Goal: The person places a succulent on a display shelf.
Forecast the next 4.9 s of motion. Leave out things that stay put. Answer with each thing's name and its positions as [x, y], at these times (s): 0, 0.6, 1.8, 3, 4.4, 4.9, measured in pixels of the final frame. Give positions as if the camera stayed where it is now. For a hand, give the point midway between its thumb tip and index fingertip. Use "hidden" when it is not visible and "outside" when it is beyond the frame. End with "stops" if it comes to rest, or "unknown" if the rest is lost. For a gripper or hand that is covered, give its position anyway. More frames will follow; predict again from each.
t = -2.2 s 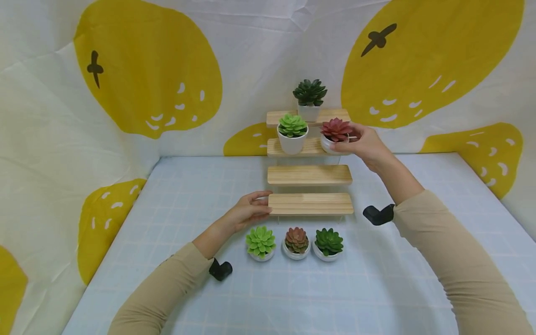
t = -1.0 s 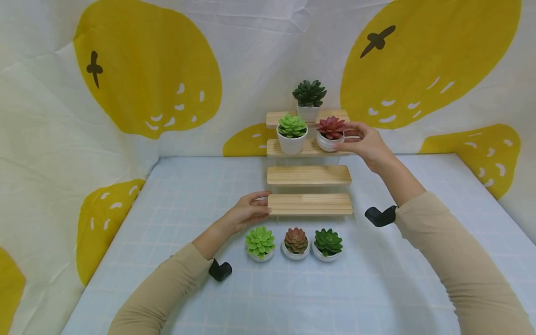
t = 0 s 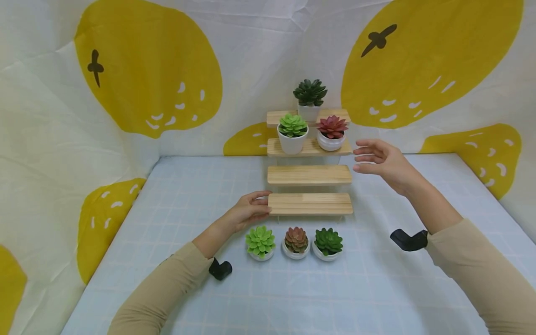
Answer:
dark green succulent in round white pot: [328, 244] [328, 244] [328, 244] [327, 244] [327, 235] [326, 226]
right hand: [356, 154] [356, 178] [348, 227] [329, 246] [328, 236] [328, 227]

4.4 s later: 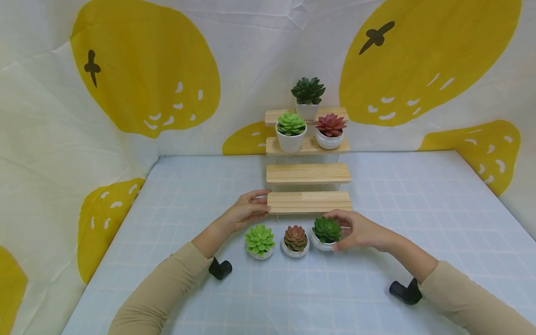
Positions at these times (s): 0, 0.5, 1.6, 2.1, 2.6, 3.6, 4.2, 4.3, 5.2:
dark green succulent in round white pot: [326, 234] [325, 224] [320, 199] [313, 186] [307, 174] [299, 167] stops
right hand: [328, 235] [327, 225] [321, 200] [315, 186] [308, 174] [299, 167] stops

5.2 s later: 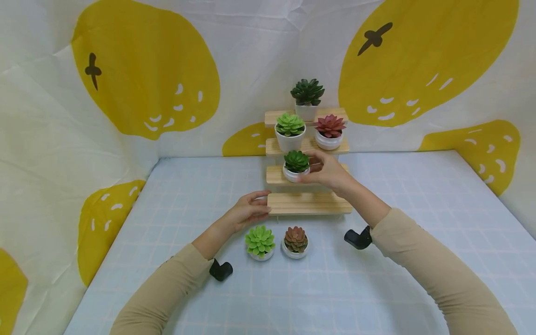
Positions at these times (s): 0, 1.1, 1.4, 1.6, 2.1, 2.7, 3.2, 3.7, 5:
right hand: [300, 165] [316, 174] [319, 180] [320, 187] [318, 208] [312, 225] [308, 235] [302, 239] [294, 246]

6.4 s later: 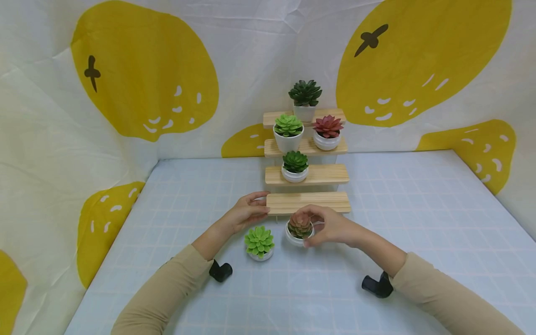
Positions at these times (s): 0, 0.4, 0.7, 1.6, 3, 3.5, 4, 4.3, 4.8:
pinkish-brown succulent in round white pot: [300, 230] [305, 222] [309, 216] [319, 201] [327, 173] [326, 170] [325, 167] stops
right hand: [298, 231] [303, 223] [307, 217] [318, 201] [326, 173] [327, 167] stops

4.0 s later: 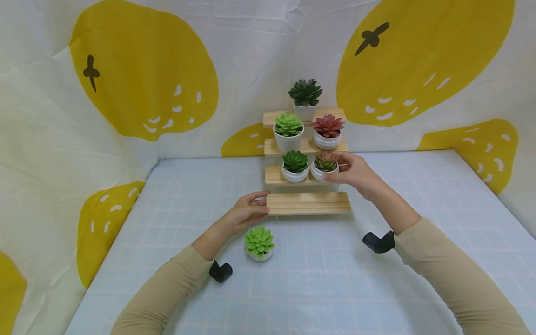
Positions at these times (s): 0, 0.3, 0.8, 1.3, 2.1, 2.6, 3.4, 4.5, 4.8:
right hand: [326, 166] [326, 166] [326, 166] [331, 164] [339, 171] [338, 184] [323, 197] [294, 222] [286, 228]

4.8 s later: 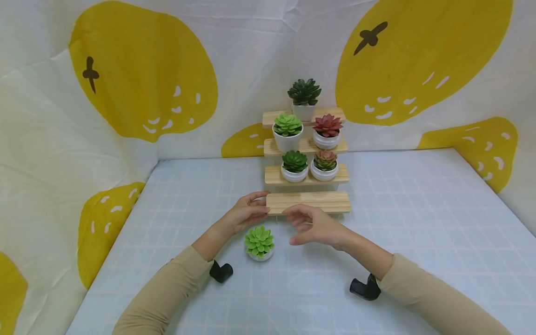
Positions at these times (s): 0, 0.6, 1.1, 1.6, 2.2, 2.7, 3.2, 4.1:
light green succulent in round white pot: [260, 243] [260, 243] [260, 243] [261, 244] [268, 243] [280, 231] [295, 217] [309, 200]
right hand: [286, 228] [270, 241] [262, 247] [260, 250] [266, 247] [278, 236] [293, 221] [307, 204]

